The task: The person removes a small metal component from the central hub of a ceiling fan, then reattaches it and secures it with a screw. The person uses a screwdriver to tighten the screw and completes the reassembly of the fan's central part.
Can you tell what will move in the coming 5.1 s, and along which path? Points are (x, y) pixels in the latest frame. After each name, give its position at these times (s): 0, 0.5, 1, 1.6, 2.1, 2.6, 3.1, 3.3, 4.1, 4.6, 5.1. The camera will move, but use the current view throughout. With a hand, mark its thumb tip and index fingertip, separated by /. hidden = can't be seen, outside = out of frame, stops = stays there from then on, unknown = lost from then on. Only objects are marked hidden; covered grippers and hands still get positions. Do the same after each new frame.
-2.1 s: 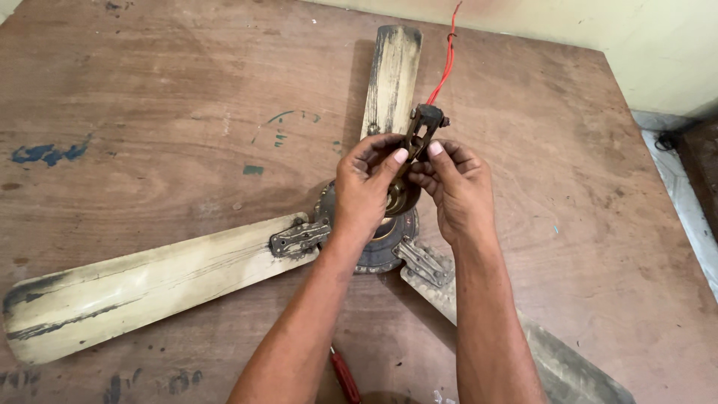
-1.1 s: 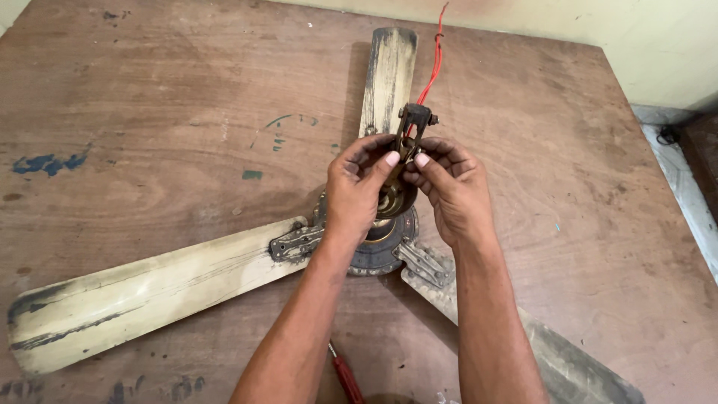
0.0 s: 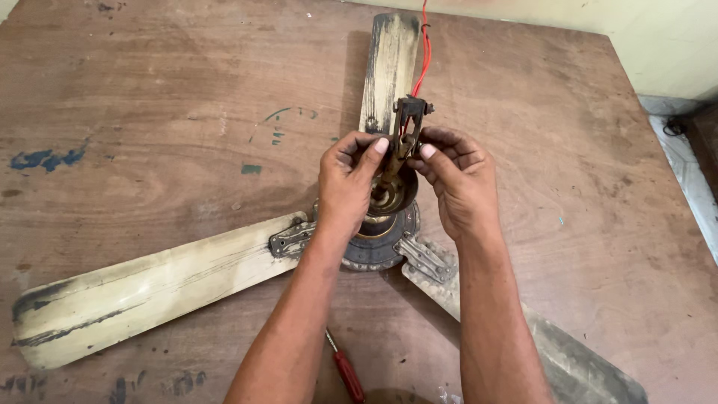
black metal shackle bracket with rubber roller: (409, 119) (414, 114) (412, 133) (406, 141) (403, 140) (401, 141) (403, 141) (400, 138) stops
left hand: (384, 141)/(389, 142) (392, 143)/(391, 133) (399, 149)/(394, 121) (396, 154)/(397, 144) (396, 150)/(394, 141) (393, 153)/(391, 145) (396, 153)/(393, 148) (392, 153)/(392, 150) (392, 151)/(392, 148) stops
right hand: (428, 148)/(429, 133) (430, 144)/(426, 139) (415, 159)/(412, 146) (416, 158)/(412, 155) (410, 165)/(415, 145) (412, 168)/(417, 150) (417, 167)/(415, 157) (413, 164)/(411, 154) (411, 160)/(409, 142) stops

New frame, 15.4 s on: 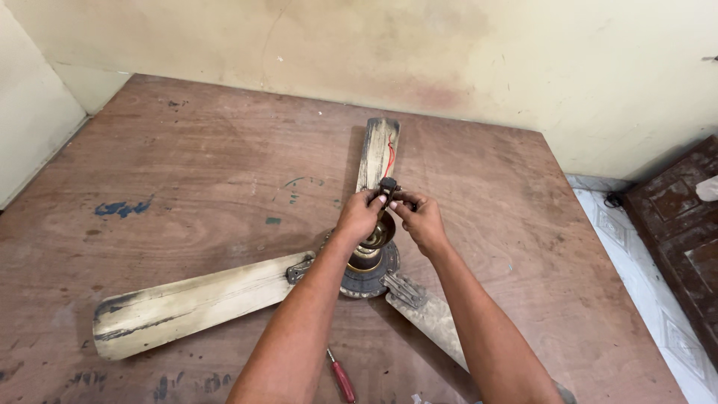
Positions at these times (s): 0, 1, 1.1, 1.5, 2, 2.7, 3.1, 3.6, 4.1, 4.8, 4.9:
left hand: (382, 196)/(383, 193) (384, 197)/(383, 195) (384, 196)/(383, 192) (383, 196)/(381, 192) (371, 200)/(372, 192) (377, 198)/(377, 190) (377, 201)/(379, 193) (369, 194)/(368, 195) (371, 195)/(369, 195) (370, 194)/(369, 197) (368, 194)/(366, 204)
right hand: (391, 204)/(392, 198) (396, 203)/(392, 198) (402, 203)/(399, 198) (427, 200)/(417, 211) (396, 207)/(398, 192) (398, 206)/(394, 197) (389, 205)/(388, 194) (385, 206)/(382, 196) stops

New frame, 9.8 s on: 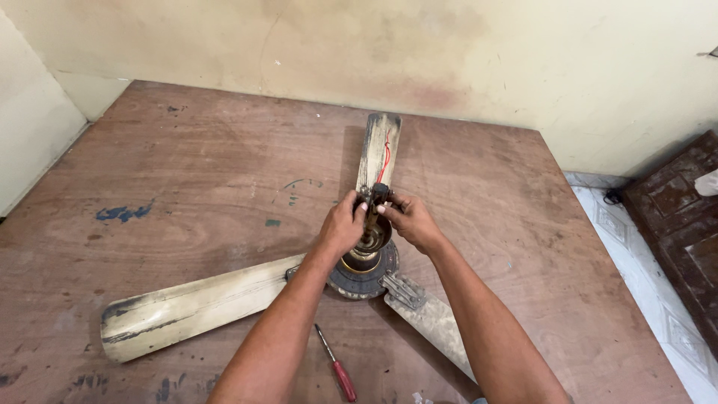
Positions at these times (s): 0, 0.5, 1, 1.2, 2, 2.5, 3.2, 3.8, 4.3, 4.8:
black metal shackle bracket with rubber roller: (379, 194) (379, 194) (380, 193) (379, 195) (381, 193) (380, 194) (381, 196) (386, 193) (404, 183) (374, 257)
small metal bolt: hidden hidden hidden hidden hidden (366, 204) (366, 207) (361, 207) (341, 219) (362, 265)
left hand: (364, 204)/(360, 200) (363, 204)/(360, 200) (361, 204)/(358, 202) (362, 200)/(360, 207) (363, 205)/(358, 202) (360, 206)/(358, 208) (362, 207)/(362, 211) (357, 207)/(360, 211) (335, 217)/(337, 213) (365, 273)/(362, 263)
right hand: (377, 208)/(375, 206) (379, 207)/(374, 201) (379, 207)/(374, 204) (377, 208)/(373, 205) (379, 206)/(376, 206) (378, 207)/(374, 205) (380, 210)/(376, 206) (386, 204)/(382, 200) (399, 196)/(397, 193) (375, 270)/(367, 264)

